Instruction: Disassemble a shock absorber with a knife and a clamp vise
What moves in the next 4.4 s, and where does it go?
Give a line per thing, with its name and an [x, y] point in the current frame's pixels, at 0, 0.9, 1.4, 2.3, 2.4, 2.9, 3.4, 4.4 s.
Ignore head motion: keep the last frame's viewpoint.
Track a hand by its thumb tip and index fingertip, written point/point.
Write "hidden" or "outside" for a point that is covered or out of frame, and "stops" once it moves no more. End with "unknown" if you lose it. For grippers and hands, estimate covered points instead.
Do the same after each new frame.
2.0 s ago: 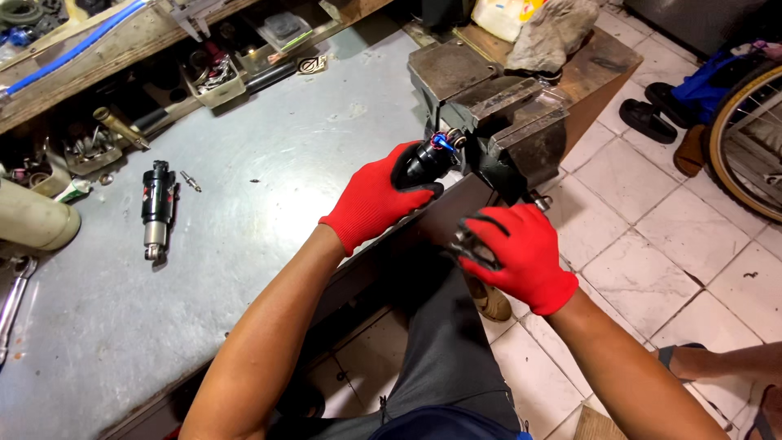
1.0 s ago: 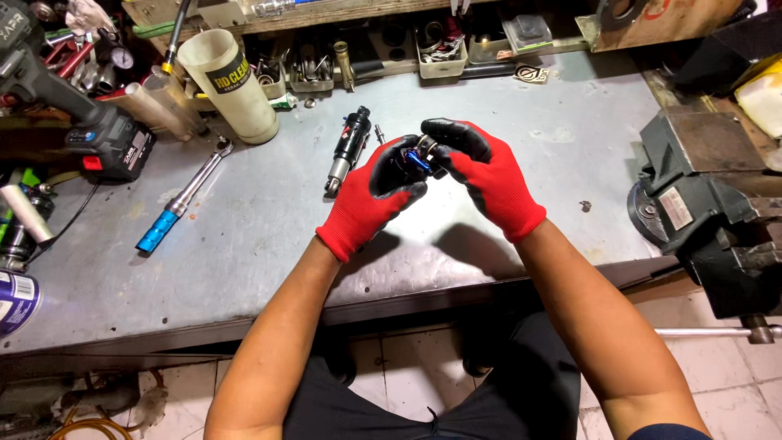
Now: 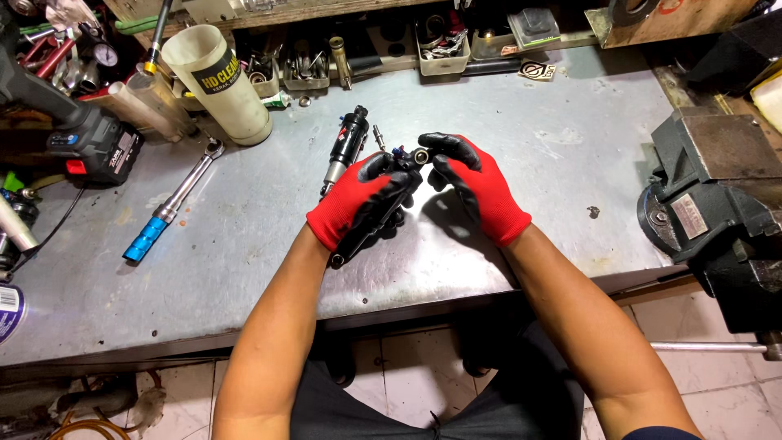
black shock absorber with blue lever: [379, 205] [380, 219] [386, 220] [343, 187] [346, 186] [355, 194] [365, 199] [366, 193]
small metal bushing sleeve: hidden hidden hidden [421, 150] [412, 149] [397, 134] stops
left hand: [411, 186]/[415, 169] [395, 163]/[416, 174] [389, 162]/[414, 167] [334, 132]/[373, 155] [333, 132]/[373, 150] [356, 139]/[381, 160] [395, 171]/[385, 150] [398, 179]/[383, 139]
right hand: [436, 153]/[427, 137] [423, 170]/[420, 162] [423, 168]/[419, 159] [429, 154]/[437, 144] [421, 150]/[430, 144] [434, 140]/[435, 129] [422, 154]/[428, 146] [458, 181]/[453, 154]

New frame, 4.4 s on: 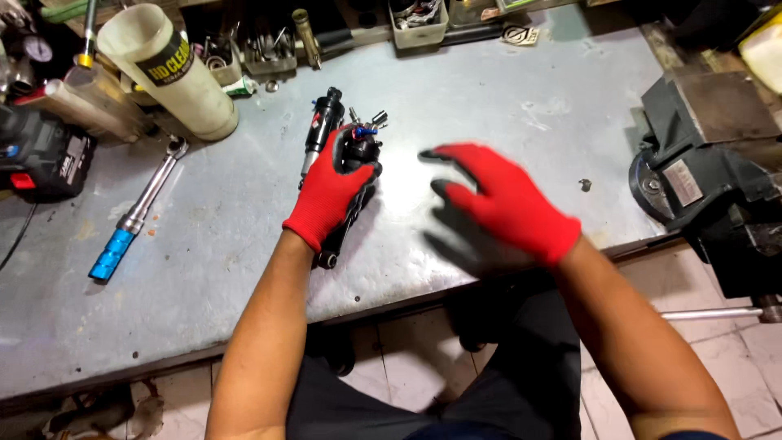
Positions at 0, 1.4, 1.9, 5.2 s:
black shock absorber with blue lever: [351, 189] [379, 170] [377, 167] [261, 188]
left hand: [384, 173]/[364, 129] [391, 188]/[390, 138] [384, 181]/[379, 133] [234, 158]/[217, 148]
right hand: [448, 172]/[440, 143] [407, 140]/[402, 128] [399, 139]/[388, 133] outside

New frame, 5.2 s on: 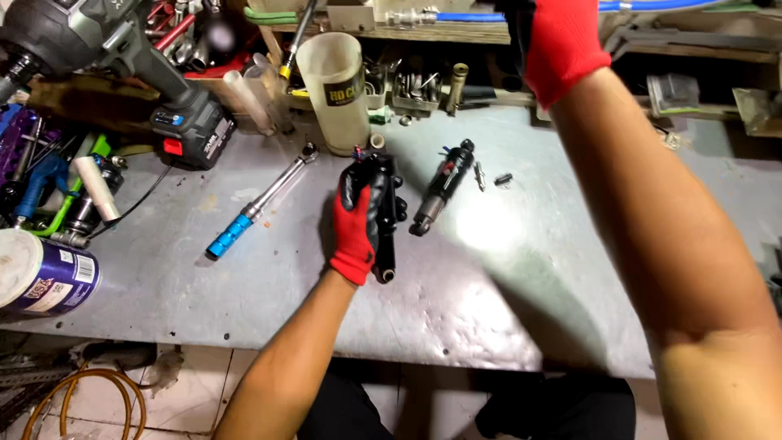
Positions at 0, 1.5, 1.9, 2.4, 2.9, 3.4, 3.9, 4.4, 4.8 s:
black shock absorber with blue lever: [384, 214] [479, 321] [475, 313] [471, 306] [467, 303] [471, 306] [471, 312] [489, 330] [463, 314]
small thin-bladed knife: hidden [530, 277] [517, 271] [512, 266] [502, 260] [514, 266] [516, 251] [557, 259] [552, 297]
left hand: [372, 182]/[355, 166] [524, 288]/[516, 272] [515, 279]/[509, 262] [506, 270]/[500, 258] [503, 277]/[497, 263] [507, 278]/[502, 265] [509, 283]/[505, 270] [543, 318]/[532, 282] [518, 335]/[523, 288]
right hand: outside [540, 297]/[532, 267] [526, 282]/[513, 257] [515, 283]/[507, 261] [505, 279]/[503, 254] [515, 277]/[506, 252] [516, 266]/[513, 233] [554, 275]/[540, 258] [537, 315]/[536, 288]

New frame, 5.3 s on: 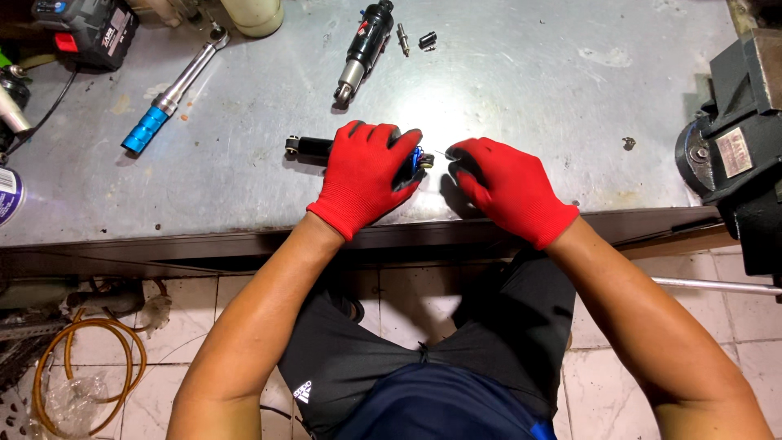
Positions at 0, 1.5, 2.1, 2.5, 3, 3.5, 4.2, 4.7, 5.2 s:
small thin-bladed knife: [455, 159] [450, 161] [450, 157] [449, 154] [448, 154] [446, 151] [442, 146] [443, 150] [452, 152]
right hand: [453, 171]/[453, 151] [462, 167]/[464, 162] [454, 161]/[466, 164] [465, 167]/[473, 166] [459, 164]/[477, 154] [469, 146]/[478, 151] [453, 151]/[473, 151] [443, 163]/[468, 157] [451, 171]/[470, 161]

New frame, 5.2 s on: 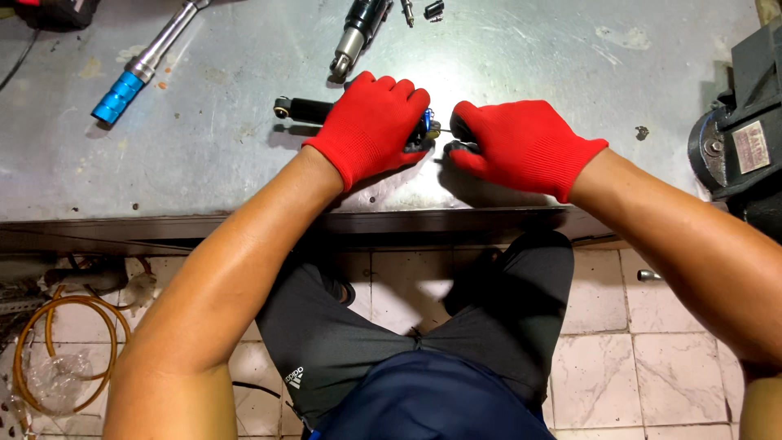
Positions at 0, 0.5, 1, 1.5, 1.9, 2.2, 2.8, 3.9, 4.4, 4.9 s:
black shock absorber with blue lever: [358, 119] [360, 143] [364, 166] [375, 169] [389, 162] [393, 157] [387, 160] [395, 190] stops
small thin-bladed knife: [457, 132] [463, 144] [457, 148] [454, 146] [453, 139] [454, 140] [454, 145] [467, 134] [437, 145] [427, 138]
left hand: [427, 149]/[414, 111] [421, 175]/[426, 117] [414, 181]/[424, 125] [420, 181]/[420, 122] [424, 175]/[421, 125] [418, 171]/[418, 129] [423, 177]/[414, 129] [430, 154]/[411, 123] [431, 153]/[416, 130] [432, 139]/[412, 118]
right hand: [455, 153]/[475, 142] [471, 152]/[464, 131] [464, 157]/[455, 142] [465, 152]/[461, 151] [465, 141]/[476, 151] [466, 156]/[480, 163] [464, 153]/[464, 141] [466, 145]/[449, 131] [449, 152]/[434, 141] [440, 143]/[428, 137]

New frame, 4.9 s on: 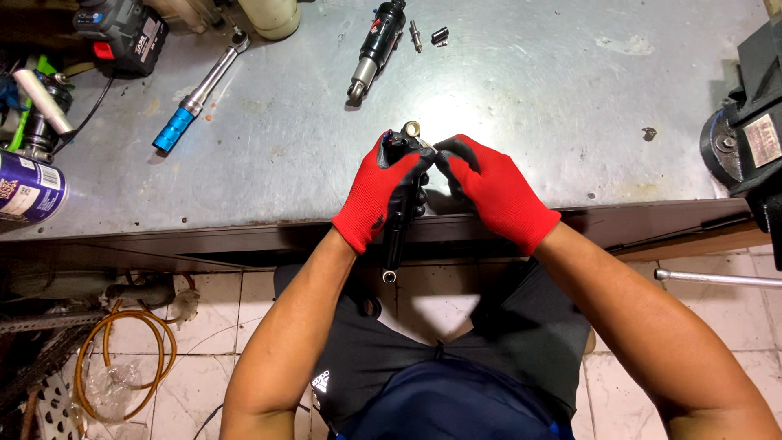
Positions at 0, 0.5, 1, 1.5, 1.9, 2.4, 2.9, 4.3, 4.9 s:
left hand: [437, 150]/[421, 134] [432, 148]/[421, 135] [430, 150]/[425, 139] [429, 146]/[418, 134] [430, 150]/[422, 135] [415, 153]/[422, 146] [417, 152]/[417, 144] [432, 165]/[432, 151] [441, 177]/[443, 166]
right hand: [445, 154]/[436, 150] [435, 157]/[433, 143] [438, 148]/[430, 141] [434, 154]/[426, 138] [437, 157]/[431, 131] [444, 159]/[433, 133] [427, 158]/[418, 132] [452, 148]/[438, 126] [446, 144]/[456, 147]

